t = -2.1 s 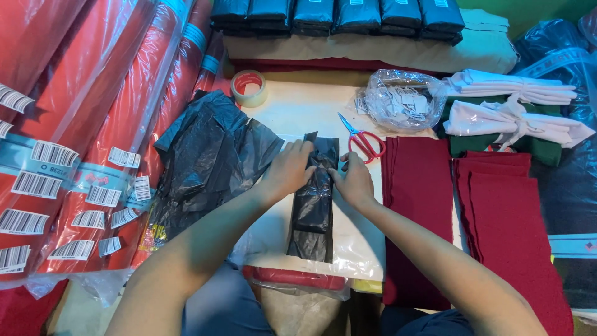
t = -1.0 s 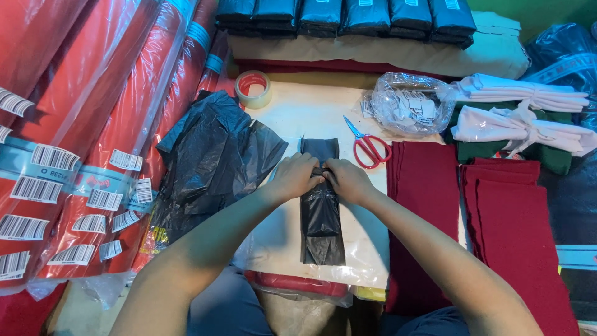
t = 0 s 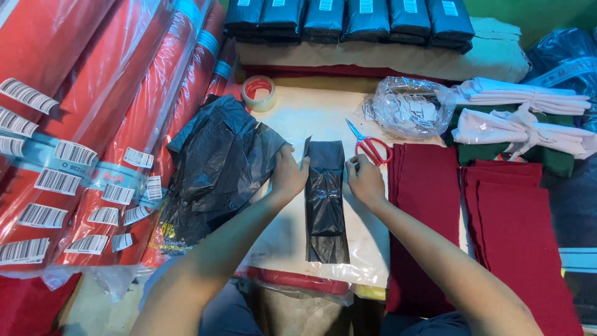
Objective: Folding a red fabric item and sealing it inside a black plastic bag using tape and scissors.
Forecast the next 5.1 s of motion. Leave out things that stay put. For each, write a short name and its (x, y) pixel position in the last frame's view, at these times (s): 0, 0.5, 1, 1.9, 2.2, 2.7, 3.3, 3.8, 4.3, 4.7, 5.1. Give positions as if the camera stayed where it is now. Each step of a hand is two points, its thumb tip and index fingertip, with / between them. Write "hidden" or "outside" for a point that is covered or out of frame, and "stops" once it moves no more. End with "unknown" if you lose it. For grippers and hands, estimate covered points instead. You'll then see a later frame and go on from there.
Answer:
black plastic-wrapped package: (326, 201) (323, 202) (327, 208) (335, 215) (337, 216) (335, 214) (338, 211) (340, 208) (335, 207) (331, 206) (328, 203)
left hand: (305, 156)/(293, 149) (322, 165)/(320, 165) (326, 166)/(324, 166) (325, 167)/(319, 150) (325, 168)/(325, 163) (340, 169)/(335, 160) (350, 182)/(343, 175) (359, 188)/(359, 187) (354, 182)/(357, 188) (343, 177)/(347, 175) (315, 163)/(317, 152)
right hand: (346, 164)/(350, 163) (345, 171)/(347, 170) (348, 171)/(345, 164) (337, 170)/(344, 176) (337, 171)/(344, 170) (337, 169)/(340, 162) (342, 160)/(342, 158) (348, 158)/(354, 160) (345, 157)/(351, 160) (340, 163)/(345, 167) (342, 161)/(345, 161)

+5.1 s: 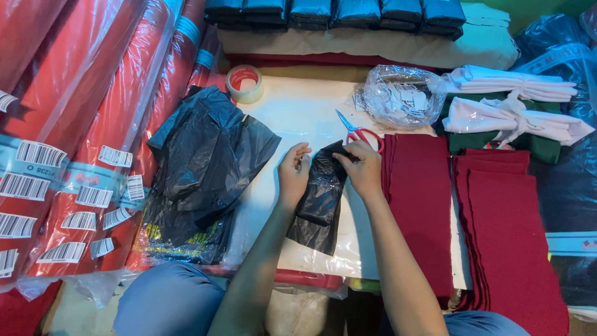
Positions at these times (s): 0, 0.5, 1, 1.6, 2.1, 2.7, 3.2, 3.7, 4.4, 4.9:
left hand: (305, 156)/(307, 145) (316, 153)/(320, 151) (303, 149)/(298, 141) (334, 168)/(335, 154) (332, 173)/(335, 162) (328, 169)/(330, 158) (322, 164)/(314, 148) (312, 156)/(312, 151) (325, 143)/(317, 147) (320, 140)/(312, 141)
right hand: (334, 153)/(337, 153) (352, 137)/(347, 143) (336, 161)/(338, 158) (342, 160)/(349, 156) (343, 164)/(344, 166) (336, 162)/(336, 159) (345, 161)/(341, 153) (337, 165)/(342, 161) (333, 165)/(327, 157) (332, 160)/(337, 155)

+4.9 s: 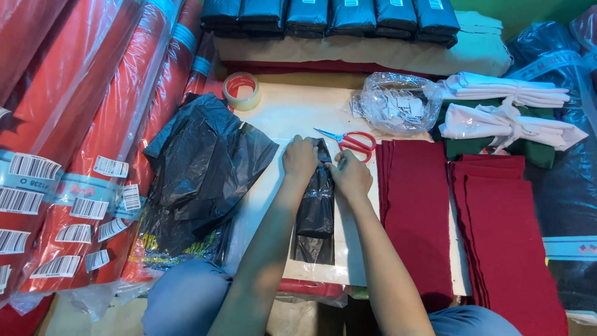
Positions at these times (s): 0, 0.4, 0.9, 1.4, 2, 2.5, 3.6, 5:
left hand: (317, 146)/(309, 148) (308, 147)/(298, 133) (310, 143)/(307, 133) (316, 147)/(310, 129) (295, 165)/(300, 162) (299, 179)/(307, 170) (326, 181)/(322, 169) (329, 191)/(328, 182)
right hand: (329, 166)/(334, 161) (326, 163)/(332, 154) (321, 147)/(323, 143) (325, 145)/(326, 146) (314, 179)/(313, 177) (323, 185)/(315, 187) (331, 169)/(331, 164) (333, 164)/(336, 158)

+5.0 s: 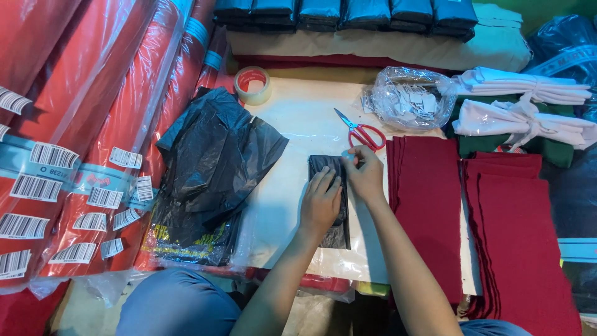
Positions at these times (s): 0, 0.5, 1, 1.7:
left hand: (341, 186)/(340, 177) (340, 181)/(341, 179) (314, 146)/(316, 140) (320, 163)/(317, 156)
right hand: (346, 159)/(349, 153) (343, 162)/(337, 151) (346, 186)/(328, 166) (342, 185)/(330, 172)

